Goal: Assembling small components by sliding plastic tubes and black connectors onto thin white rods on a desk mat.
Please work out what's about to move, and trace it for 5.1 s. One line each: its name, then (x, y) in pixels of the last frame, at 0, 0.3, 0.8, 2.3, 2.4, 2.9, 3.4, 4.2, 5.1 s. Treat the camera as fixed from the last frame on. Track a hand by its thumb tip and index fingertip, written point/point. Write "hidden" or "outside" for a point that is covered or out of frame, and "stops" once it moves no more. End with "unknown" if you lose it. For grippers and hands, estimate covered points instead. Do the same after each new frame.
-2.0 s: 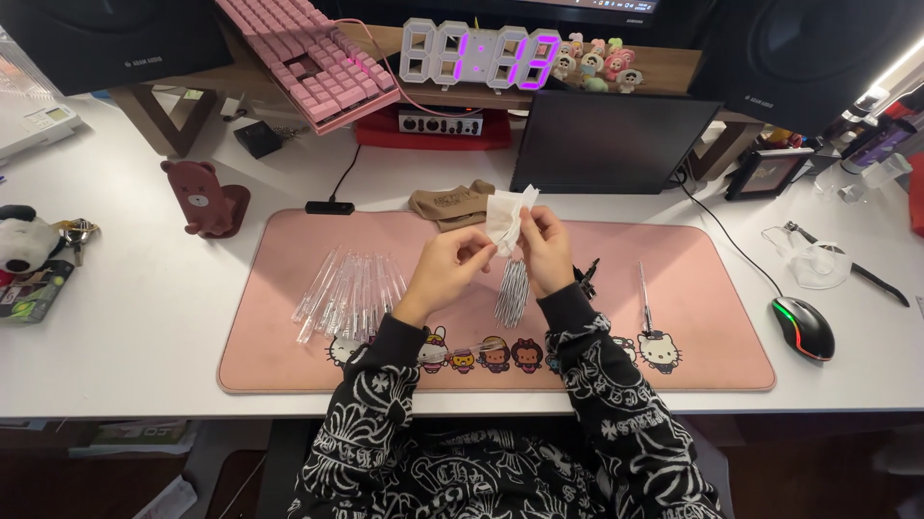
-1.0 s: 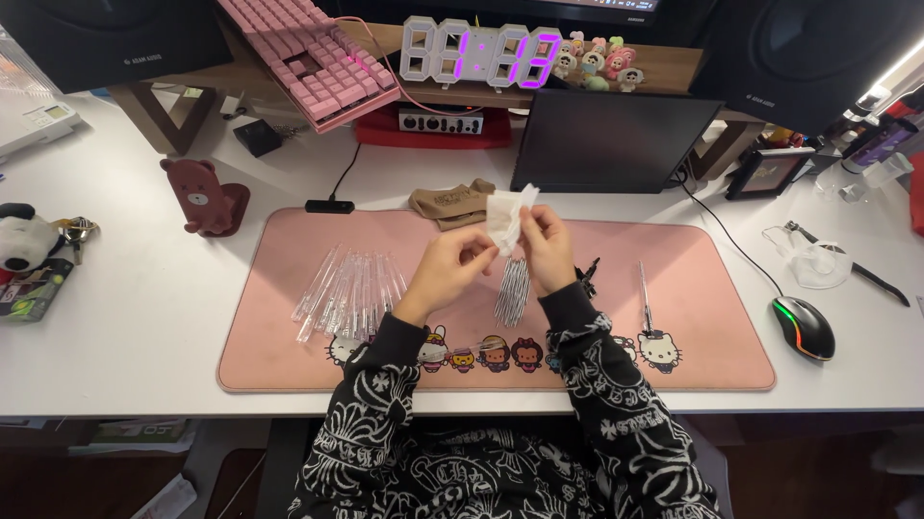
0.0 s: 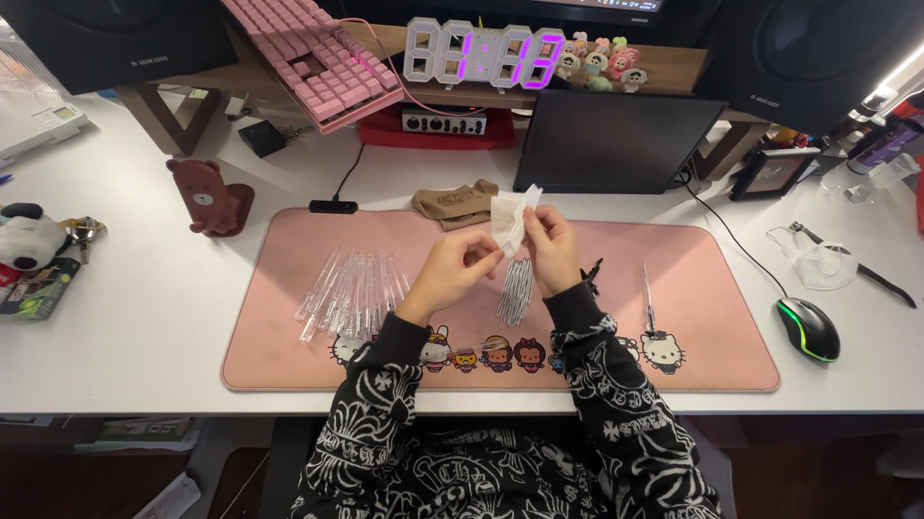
white tissue: (511, 219) (517, 219) (529, 213) stops
thin white rod: (508, 248) (512, 251) (515, 250) (516, 233) (520, 233) (541, 226) (547, 216) stops
clear plastic tube: (479, 347) (479, 347) (479, 347) (479, 347) (479, 347) (487, 345) (493, 331) (485, 263) (491, 276)
left hand: (502, 258)/(504, 258) (504, 265)/(509, 266) (505, 263)/(508, 263) (505, 254)/(509, 257) (504, 260)/(506, 261) (494, 359)/(488, 335) (498, 340)/(494, 332) (492, 250)/(499, 238) (501, 265)/(507, 258)
right hand: (526, 210)/(519, 218) (532, 208)/(525, 219) (546, 206)/(540, 217) (530, 212)/(521, 212) (537, 209)/(528, 210) (560, 200)/(553, 198) (574, 196)/(564, 194) (579, 198)/(584, 185) (578, 199)/(587, 186)

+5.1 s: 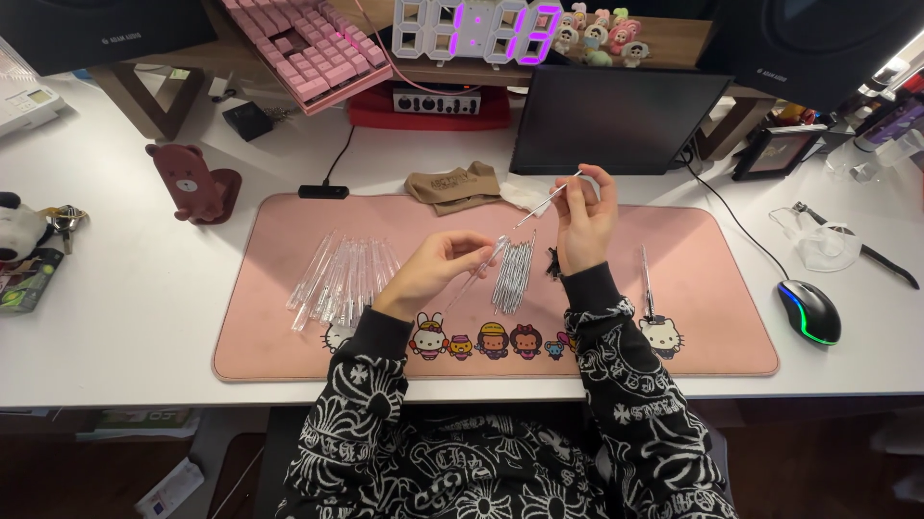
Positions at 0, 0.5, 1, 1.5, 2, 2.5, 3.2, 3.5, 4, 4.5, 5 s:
thin white rod: (549, 200) (540, 205) (528, 211) (481, 243) (475, 248) (477, 256) (478, 259) (490, 287) (508, 329) (505, 339) (503, 338)
clear plastic tube: (484, 264) (479, 266) (478, 268) (471, 258) (468, 257) (474, 262) (476, 263) (488, 290) (505, 331) (502, 339) (501, 338)
left hand: (494, 252)/(500, 245) (494, 251)/(502, 244) (493, 249)/(499, 243) (485, 238)/(490, 232) (481, 232)/(486, 225) (485, 236)/(490, 224) (490, 237)/(493, 225) (501, 275)/(503, 260) (506, 337)/(508, 327) (495, 347)/(498, 335) (501, 356)/(501, 333)
right hand: (574, 182)/(583, 168) (566, 185)/(574, 170) (550, 191)/(559, 175) (501, 216)/(501, 209) (498, 219)/(496, 214) (494, 222)/(492, 214) (503, 219)/(494, 213) (574, 218)/(563, 211) (605, 247)/(597, 236) (602, 249)/(600, 242) (606, 239)/(610, 234)

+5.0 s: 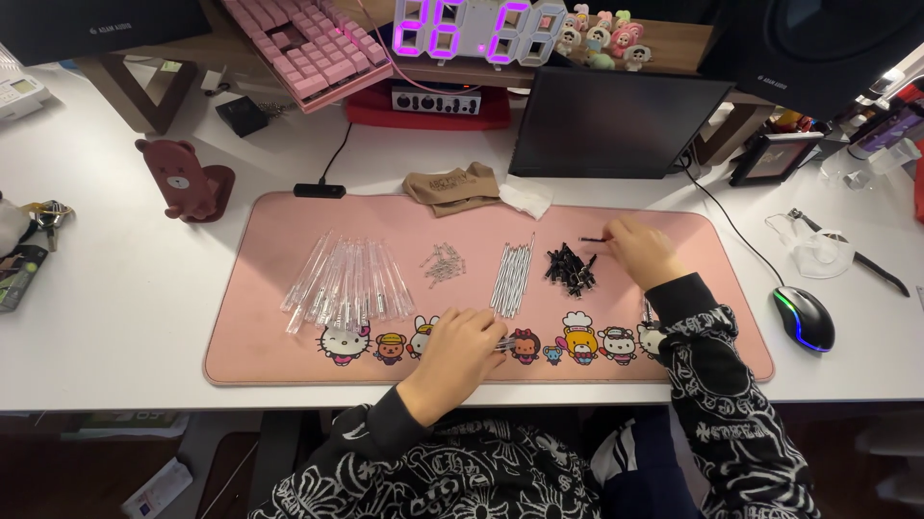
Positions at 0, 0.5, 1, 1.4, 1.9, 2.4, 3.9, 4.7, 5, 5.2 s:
white tissue: (525, 196) (525, 196) (509, 195) (515, 176) (489, 180) (491, 196) stops
thin white rod: (505, 343) (474, 351) stops
clear plastic tube: (502, 343) (467, 352) stops
small black connector: (593, 239) (498, 219) (453, 187) (479, 186) (484, 189) (489, 212) stops
left hand: (502, 360)/(502, 338) (497, 236)/(492, 219) (461, 197)/(460, 198) (480, 200)/(480, 191) (487, 207)/(483, 200) (496, 218)/(491, 209) (487, 209)/(489, 221) stops
right hand: (606, 242)/(610, 237) (514, 229)/(511, 220) (503, 207)/(515, 191) (524, 189)/(526, 187) (511, 191)/(491, 184) (497, 199)/(490, 201) (505, 200)/(497, 195) stops

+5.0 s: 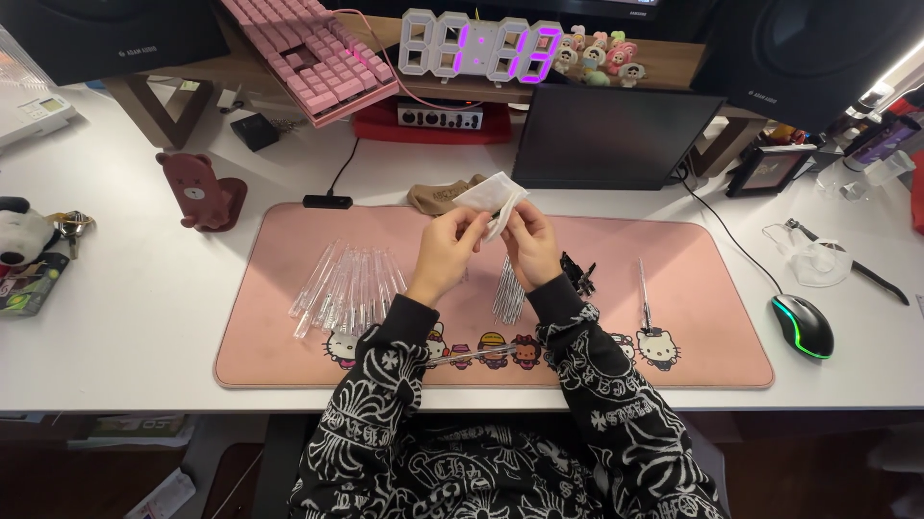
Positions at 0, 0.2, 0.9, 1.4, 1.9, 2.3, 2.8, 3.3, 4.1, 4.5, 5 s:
small black connector: (492, 216) (493, 215) (492, 218) (490, 212) (489, 217) (486, 218) (487, 214) (488, 214) (471, 208) (473, 206) (487, 217)
left hand: (488, 214)/(488, 234) (488, 215)/(489, 231) (491, 215)/(491, 228) (487, 220)/(480, 227) (489, 223)/(483, 227) (482, 215)/(486, 238) (491, 219)/(483, 228) (492, 218)/(488, 228) (486, 212)/(483, 206) (469, 200)/(468, 198) (491, 218)/(492, 216)
right hand: (509, 210)/(501, 204) (508, 210)/(501, 205) (503, 208)/(495, 205) (503, 207)/(497, 198) (503, 208)/(501, 204) (502, 209)/(498, 203) (502, 207)/(499, 202) (500, 208)/(498, 203) (490, 214)/(488, 210) (493, 213)/(491, 210) (498, 209)/(495, 206)

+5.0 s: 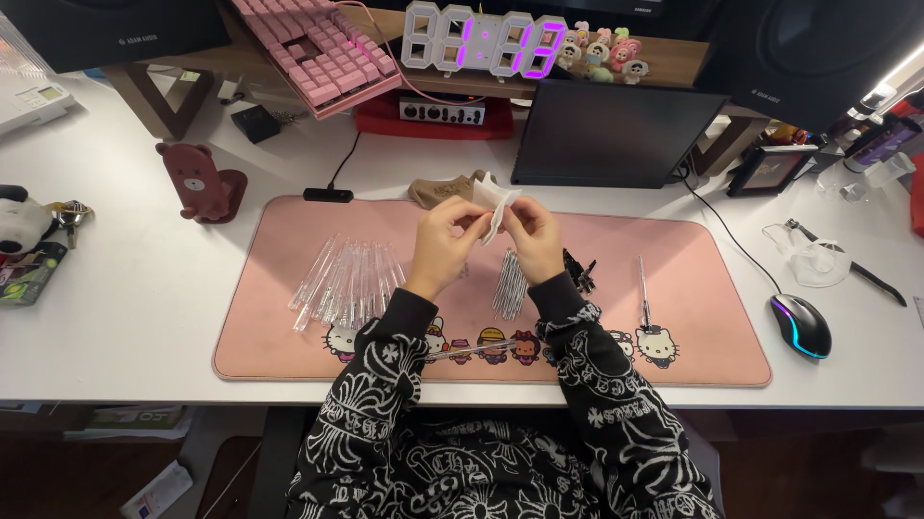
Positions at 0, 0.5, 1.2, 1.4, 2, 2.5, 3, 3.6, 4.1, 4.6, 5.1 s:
left hand: (494, 215)/(495, 213) (489, 209)/(476, 201) (499, 215)/(493, 212) stops

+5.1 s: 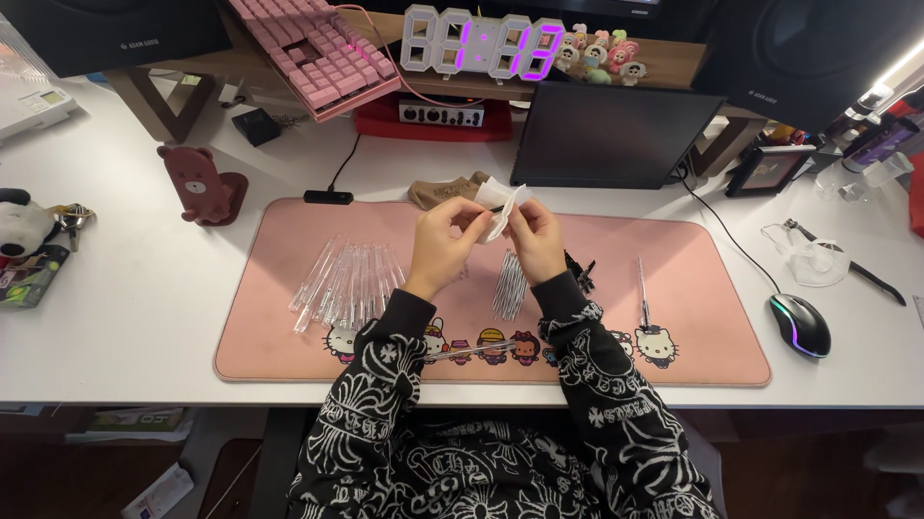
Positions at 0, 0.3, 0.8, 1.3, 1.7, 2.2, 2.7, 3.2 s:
left hand: (491, 214)/(489, 212) (490, 212)/(487, 210) (491, 213)/(485, 204) (473, 199)/(471, 194) (500, 222)/(496, 212) (492, 214)/(495, 238) stops

